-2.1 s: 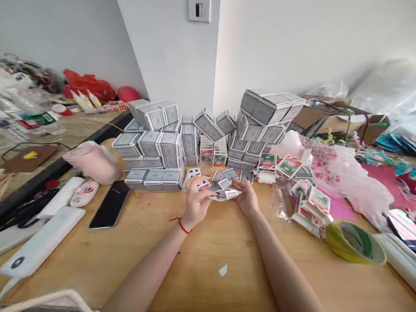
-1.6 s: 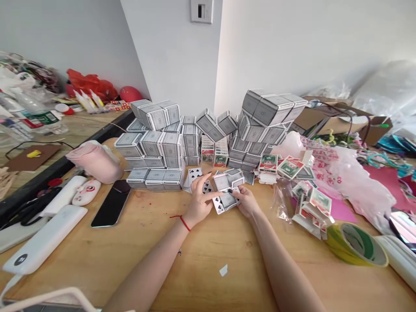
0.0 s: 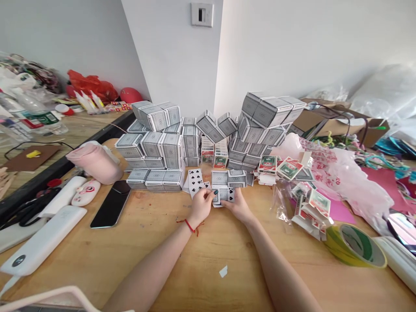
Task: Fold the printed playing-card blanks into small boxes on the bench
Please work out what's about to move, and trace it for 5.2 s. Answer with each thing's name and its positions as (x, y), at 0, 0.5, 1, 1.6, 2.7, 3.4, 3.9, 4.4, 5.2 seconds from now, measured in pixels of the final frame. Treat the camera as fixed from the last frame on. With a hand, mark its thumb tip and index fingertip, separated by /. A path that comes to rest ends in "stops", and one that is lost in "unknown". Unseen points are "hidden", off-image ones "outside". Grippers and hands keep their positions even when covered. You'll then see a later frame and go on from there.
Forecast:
left hand: (216, 192)/(213, 199) (218, 194)/(215, 197) (220, 200)/(213, 202) (219, 196)/(213, 202) (214, 191)/(212, 197) (215, 195)/(219, 194) (218, 198)/(220, 197) (218, 197)/(220, 190) (205, 186)/(207, 177)
right hand: (221, 203)/(227, 184) (223, 197)/(228, 186) (222, 202)/(228, 187) (221, 205)/(225, 188) (222, 198)/(221, 200) (222, 198)/(223, 201) (225, 190)/(224, 197) (225, 192)/(222, 195) (230, 193)/(234, 183)

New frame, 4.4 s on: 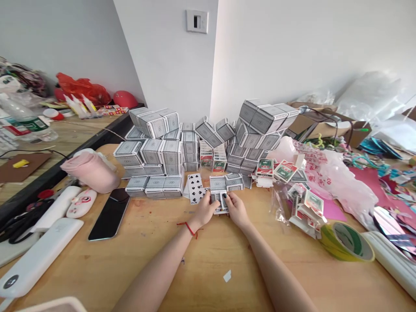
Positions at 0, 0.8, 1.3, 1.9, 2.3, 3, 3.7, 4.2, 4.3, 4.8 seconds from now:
L-shaped assembly of grey playing cards: (222, 189) (222, 186) (220, 190) (219, 195) (221, 203) (224, 214) (218, 235) stops
spades playing card with grey back: (202, 193) hidden hidden hidden (208, 197) (205, 194) (217, 196) (238, 187) stops
left hand: (219, 202)/(221, 194) (206, 191)/(208, 183) (212, 198)/(202, 179) (205, 199)/(201, 183) (210, 201)/(207, 184) (204, 193)/(203, 190) (211, 198)/(217, 190) (216, 203)/(220, 189) (220, 206)/(222, 190) (221, 206)/(223, 192)
right hand: (225, 196)/(223, 200) (231, 197)/(233, 187) (225, 201)/(230, 188) (230, 195)/(226, 192) unknown

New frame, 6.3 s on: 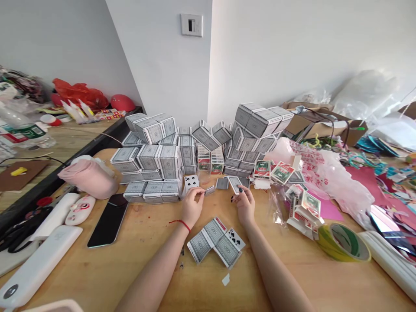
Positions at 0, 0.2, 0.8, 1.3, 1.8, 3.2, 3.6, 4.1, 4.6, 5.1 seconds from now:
spades playing card with grey back: (237, 185) (232, 190) (228, 194) (227, 194) (221, 197) (217, 202) (217, 199) (212, 189) stops
folded grey card square: (222, 183) (222, 183) (222, 183) (222, 183) (222, 183) (222, 183) (222, 183) (221, 187) (222, 192) (222, 191)
right hand: (240, 192)/(240, 188) (236, 193)/(238, 187) (233, 196)/(231, 189) (232, 196)/(231, 188) (226, 199)/(224, 191) (222, 201)/(219, 196) (225, 196)/(224, 191) (221, 193)/(224, 180) (221, 199)/(223, 185) (221, 200)/(224, 185)

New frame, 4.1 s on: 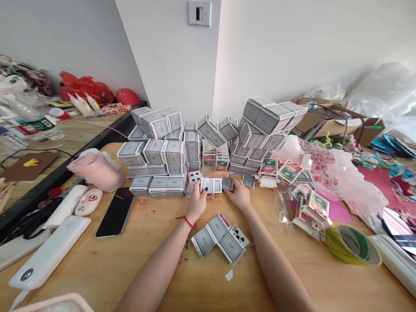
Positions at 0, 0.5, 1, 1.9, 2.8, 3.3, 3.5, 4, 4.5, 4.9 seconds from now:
spades playing card with grey back: (216, 185) (218, 186) (219, 186) (219, 193) (218, 196) hidden hidden hidden hidden hidden
folded grey card square: (207, 185) (208, 186) (209, 186) (209, 191) (212, 192) (212, 194) (212, 194) (218, 186) (221, 184) (235, 179)
folded grey card square: (228, 184) (229, 189) (229, 189) (230, 196) (225, 199) (223, 200) (223, 199) (229, 194) (232, 194) (238, 190)
left hand: (207, 190)/(206, 181) (208, 190)/(208, 183) (210, 190)/(209, 186) (211, 193)/(211, 193) (213, 195)/(210, 196) (212, 194)/(210, 197) (212, 194)/(212, 195) (205, 190)/(205, 180) (203, 190)/(205, 182) (202, 191)/(206, 185)
right hand: (225, 190)/(228, 177) (225, 196)/(227, 182) (226, 196)/(228, 182) (226, 203)/(226, 188) (222, 207)/(221, 191) (218, 207)/(217, 190) (218, 206)/(217, 189) (223, 198)/(226, 185) (225, 197)/(228, 185) (236, 193)/(233, 185)

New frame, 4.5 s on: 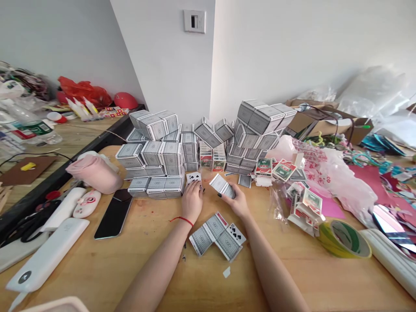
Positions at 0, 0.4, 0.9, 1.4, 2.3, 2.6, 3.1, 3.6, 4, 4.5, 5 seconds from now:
folded grey card square: (218, 184) (231, 178) (217, 184) (204, 179) stops
folded grey card square: (229, 192) (235, 188) (225, 193) (208, 196) (206, 195) stops
spades playing card with grey back: (194, 179) (196, 183) (210, 187) (222, 190) (225, 190) (222, 195) (222, 198) (223, 197) (223, 190) (222, 191) (221, 197)
left hand: (201, 190)/(202, 182) (200, 190)/(204, 184) (215, 197)/(219, 196) (201, 186)/(204, 185) (198, 185)/(196, 178) stops
right hand: (222, 195)/(225, 184) (233, 192)/(230, 184) (222, 199)/(224, 186) (229, 193)/(232, 181) (231, 193)/(236, 187) (229, 195)/(232, 191) (229, 196)/(234, 195) (230, 195)/(232, 192) (235, 190)/(235, 192) (229, 194)/(230, 194) (226, 197)/(223, 196)

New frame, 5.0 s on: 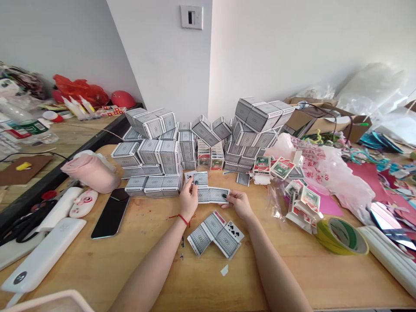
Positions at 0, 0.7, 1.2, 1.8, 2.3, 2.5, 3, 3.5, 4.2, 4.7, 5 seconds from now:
folded grey card square: (243, 179) (243, 179) (236, 187) (230, 193) (227, 192) (226, 193) (225, 194) (224, 196) stops
spades playing card with grey back: (219, 196) (219, 197) (218, 196) (216, 191) (213, 188) (211, 188) (215, 193) (215, 196) stops
right hand: (224, 196)/(221, 195) (231, 188)/(226, 190) (232, 188)/(236, 180) (233, 189)/(235, 186) (231, 189)/(229, 187) (230, 189)/(229, 188) (229, 189)/(229, 189) (224, 196)/(221, 188) stops

